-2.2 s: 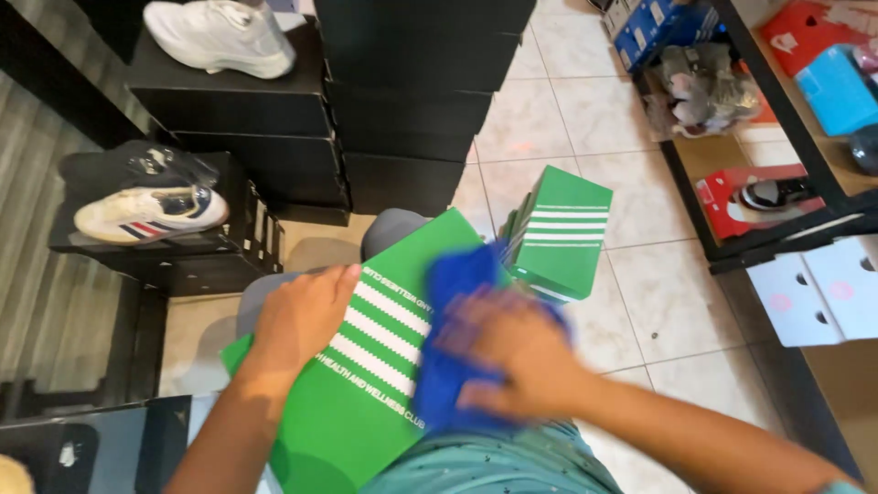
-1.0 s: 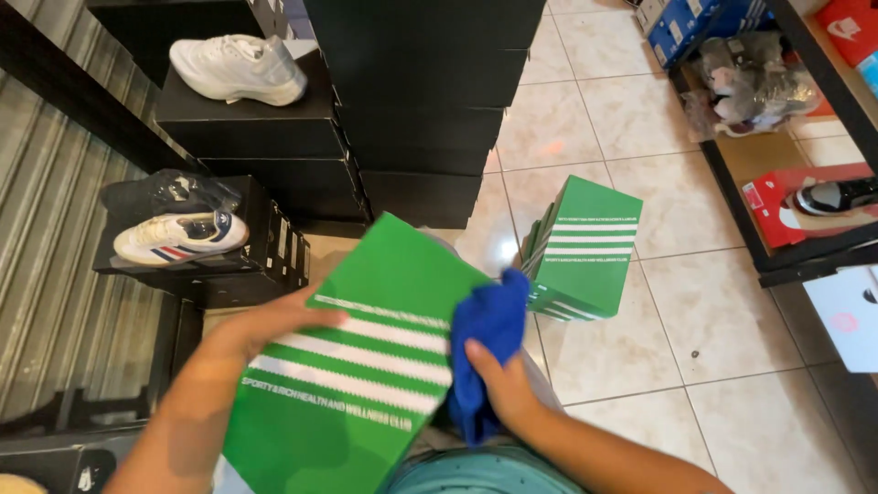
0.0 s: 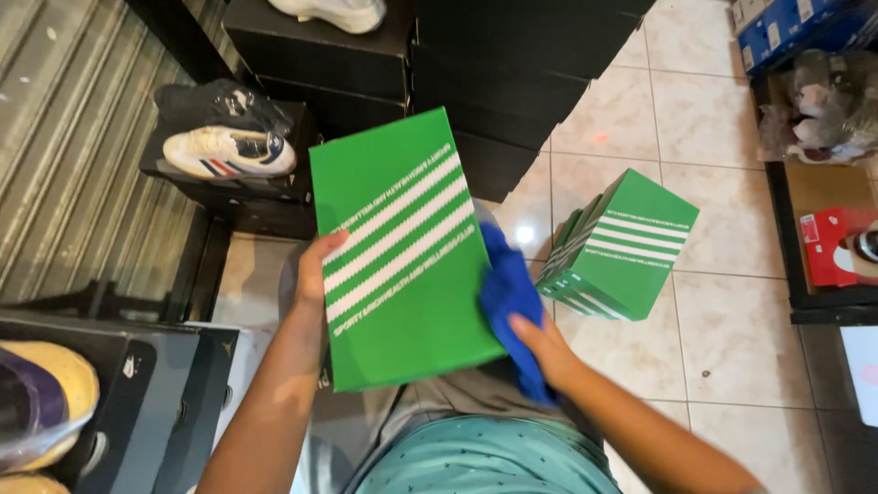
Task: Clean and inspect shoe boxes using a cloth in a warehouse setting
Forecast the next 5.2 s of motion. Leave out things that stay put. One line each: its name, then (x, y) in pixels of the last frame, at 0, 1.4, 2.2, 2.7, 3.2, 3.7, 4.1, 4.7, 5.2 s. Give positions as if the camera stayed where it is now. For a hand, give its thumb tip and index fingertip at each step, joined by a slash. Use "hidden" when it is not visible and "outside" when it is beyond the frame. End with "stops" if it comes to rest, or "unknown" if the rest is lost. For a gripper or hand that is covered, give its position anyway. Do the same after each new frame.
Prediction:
green shoe box base: (405, 261) (476, 277) (477, 323) (475, 294) (460, 286) (422, 315) (384, 325) (424, 343) (420, 345)
green white-striped shoe box lid: (403, 250) (484, 267) (481, 316) (477, 279) (462, 274) (422, 304) (383, 313) (425, 332) (423, 334)
blue cloth: (513, 309) (583, 208) (623, 332) (566, 303) (567, 289) (521, 283) (486, 296) (577, 380) (609, 287)
left hand: (349, 237)/(357, 243) (447, 235)/(438, 191) (475, 267)/(420, 256) (421, 230)/(416, 210) (407, 247)/(415, 253) (373, 275)/(367, 262) (331, 293)/(319, 273) (367, 275)/(395, 243) (328, 305)/(335, 278)
right hand: (503, 310)/(504, 280) (571, 216)/(551, 224) (619, 326)/(613, 302) (567, 258)/(554, 246) (544, 313)/(546, 312) (479, 265)/(487, 248) (447, 294)/(459, 265) (560, 380)/(552, 355) (578, 315)/(576, 253)

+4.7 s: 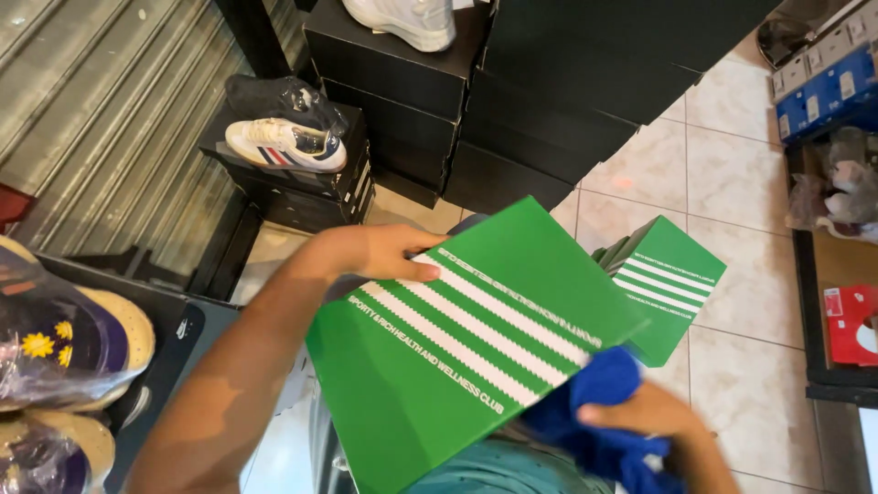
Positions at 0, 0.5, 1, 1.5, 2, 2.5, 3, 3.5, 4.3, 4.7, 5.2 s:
green shoe box base: (464, 350) (470, 350) (468, 378) stops
green white-striped shoe box lid: (466, 340) (473, 340) (416, 265) (357, 153) (466, 263) (487, 311) (497, 313) (509, 300) (512, 311) (516, 314) (526, 310)
blue cloth: (601, 419) (659, 332) (589, 176) (594, 97) (545, 181) (500, 261) (489, 258) (472, 339) (523, 265) (537, 286) (481, 357)
left hand: (435, 273)/(460, 250) (398, 293)/(401, 271) (306, 270)/(362, 248) (213, 203)/(197, 178) (289, 274)/(250, 205) (362, 289)/(355, 259) (356, 278)/(365, 256) (355, 279)/(360, 255) (372, 279)/(376, 259) (378, 285)/(383, 263) (381, 287)/(379, 263)
right hand: (585, 415)/(577, 390) (624, 353)/(629, 294) (563, 178)/(575, 185) (585, 73)/(598, 65) unknown

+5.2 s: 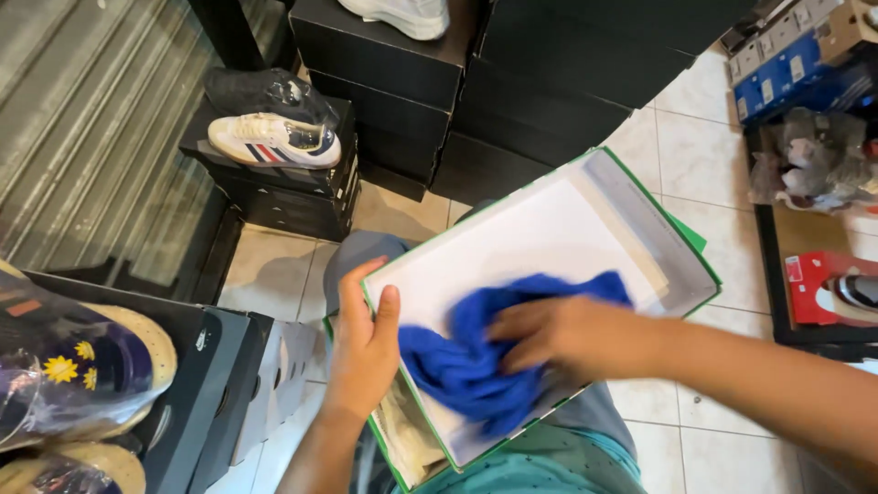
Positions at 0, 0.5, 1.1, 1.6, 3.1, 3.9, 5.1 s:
green shoe box base: (473, 373) (473, 373) (473, 373) (473, 373) (463, 373) (486, 267) (448, 179)
green white-striped shoe box lid: (538, 299) (573, 216) (493, 308) (504, 304) (461, 363) (517, 254) (450, 147)
blue cloth: (494, 350) (778, 231) (678, 308) (700, 352) (619, 424) hidden (513, 303)
left hand: (389, 289)/(382, 265) (349, 374)/(344, 337) (381, 385)/(428, 382) (314, 383)/(296, 298) (341, 356)/(331, 315) (218, 236)/(267, 158) (332, 248)/(278, 229)
right hand: (539, 374)/(509, 370) (815, 222)/(761, 215) (647, 246)/(607, 233) (651, 292)/(629, 280) (593, 357)/(561, 339) (587, 361)/(553, 348) (538, 193)/(499, 195)

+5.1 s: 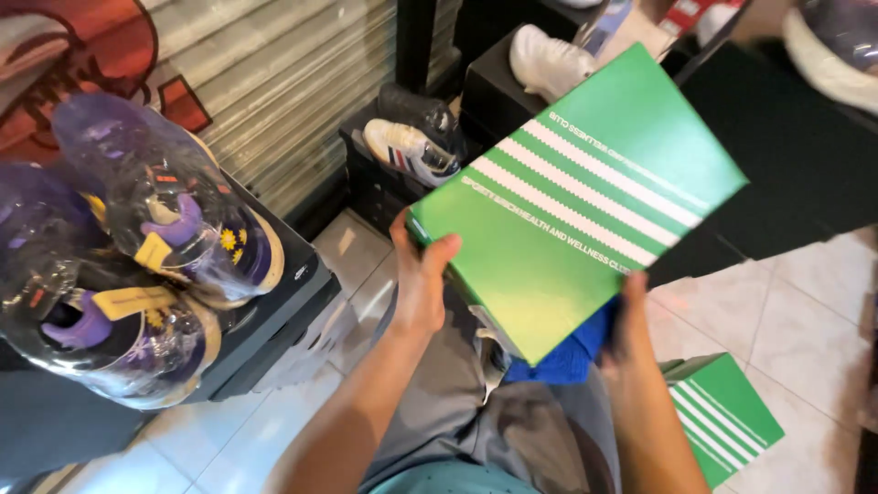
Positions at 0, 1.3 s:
green shoe box base: (569, 220) (375, 180)
green white-striped shoe box lid: (576, 199) (372, 178)
blue cloth: (565, 354) (475, 292)
left hand: (460, 231)/(419, 202) (345, 246)/(317, 211)
right hand: (631, 267)/(590, 259) (479, 231)/(470, 213)

